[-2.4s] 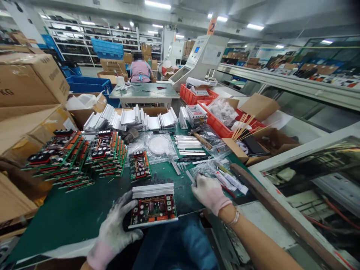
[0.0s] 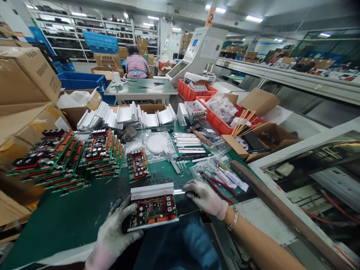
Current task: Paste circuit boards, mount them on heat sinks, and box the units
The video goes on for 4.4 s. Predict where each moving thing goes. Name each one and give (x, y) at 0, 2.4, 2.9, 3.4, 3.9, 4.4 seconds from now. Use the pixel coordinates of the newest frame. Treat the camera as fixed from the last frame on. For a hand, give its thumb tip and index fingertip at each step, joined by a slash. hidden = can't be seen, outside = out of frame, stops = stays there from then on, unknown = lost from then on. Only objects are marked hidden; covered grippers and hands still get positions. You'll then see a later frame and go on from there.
heat sink with mounted circuit board: (154, 207) (154, 202) (154, 202) (154, 202) (156, 190) (154, 191)
grey unit cover with label: hidden hidden hidden (151, 226) (154, 209) (151, 209)

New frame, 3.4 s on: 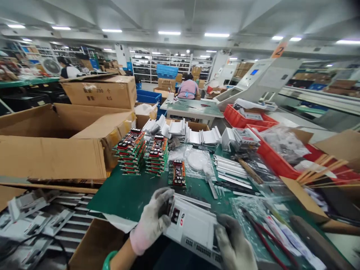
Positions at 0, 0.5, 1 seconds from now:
grey unit cover with label: (192, 227) (190, 216) (187, 214)
left hand: (172, 222)/(175, 196) (178, 230)/(180, 200) (175, 226)/(180, 201)

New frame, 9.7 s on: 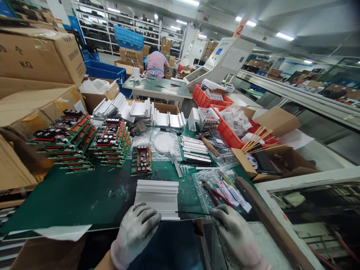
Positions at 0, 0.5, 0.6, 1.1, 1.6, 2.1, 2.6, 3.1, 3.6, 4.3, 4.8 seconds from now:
thin black strip: (188, 213) (171, 212) (165, 211) (166, 212) (154, 214) (154, 214) hidden hidden hidden hidden hidden
green circuit board: (141, 160) (141, 160) (141, 160) (141, 160) (139, 159) (138, 156) (145, 149) (146, 145) (147, 141) (145, 141) (149, 145)
metal paste spatula: (177, 167) (177, 167) (177, 167) (177, 167) (177, 167) (176, 171) (179, 133) (169, 129) (181, 131) (165, 156) (177, 142)
left hand: (157, 219)/(161, 218) (151, 218)/(159, 216) (148, 218)/(153, 216) (153, 223)/(157, 220) (134, 172)/(141, 167) (150, 169)/(147, 166) (136, 165)/(140, 157) unknown
right hand: (214, 217)/(208, 215) (185, 216)/(181, 211) (188, 217)/(181, 210) (179, 216)/(177, 213) (181, 216)/(178, 214) (174, 163)/(168, 166) (174, 132)/(171, 132) (161, 130)/(163, 130) (173, 131)/(172, 133) (167, 160)/(162, 158) (176, 142)/(172, 141)

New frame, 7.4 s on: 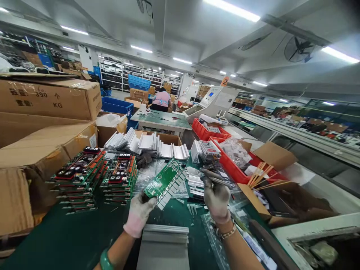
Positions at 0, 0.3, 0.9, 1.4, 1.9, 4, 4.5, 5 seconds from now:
green circuit board: (165, 183) (163, 183) (160, 185) (178, 240) (171, 246) hidden (107, 260) (110, 263)
metal paste spatula: (206, 177) (207, 176) (184, 206) stops
left hand: (156, 197)/(155, 194) (154, 195)/(153, 194) (148, 203)/(146, 192) (141, 236)/(159, 229) (153, 247)/(148, 233) unknown
right hand: (207, 179)/(202, 176) (205, 178)/(200, 174) (191, 198)/(182, 190) (207, 241)/(188, 224) (198, 261)/(194, 207) (201, 182)/(203, 180) (237, 251)/(231, 246) unknown

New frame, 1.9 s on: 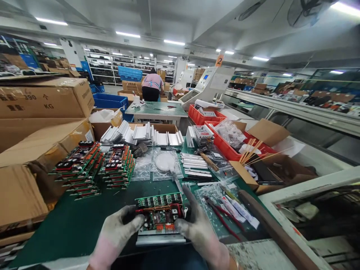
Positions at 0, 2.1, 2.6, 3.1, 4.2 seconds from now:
aluminium heat sink: (161, 237) (161, 237) (161, 237) (161, 237) (165, 222)
green circuit board: (160, 213) hidden (112, 230) (115, 232) (133, 228)
long white metal strip: hidden hidden (210, 208) hidden (189, 244)
right hand: (178, 219)/(182, 183) (194, 164)/(196, 162) (218, 212)/(215, 211) unknown

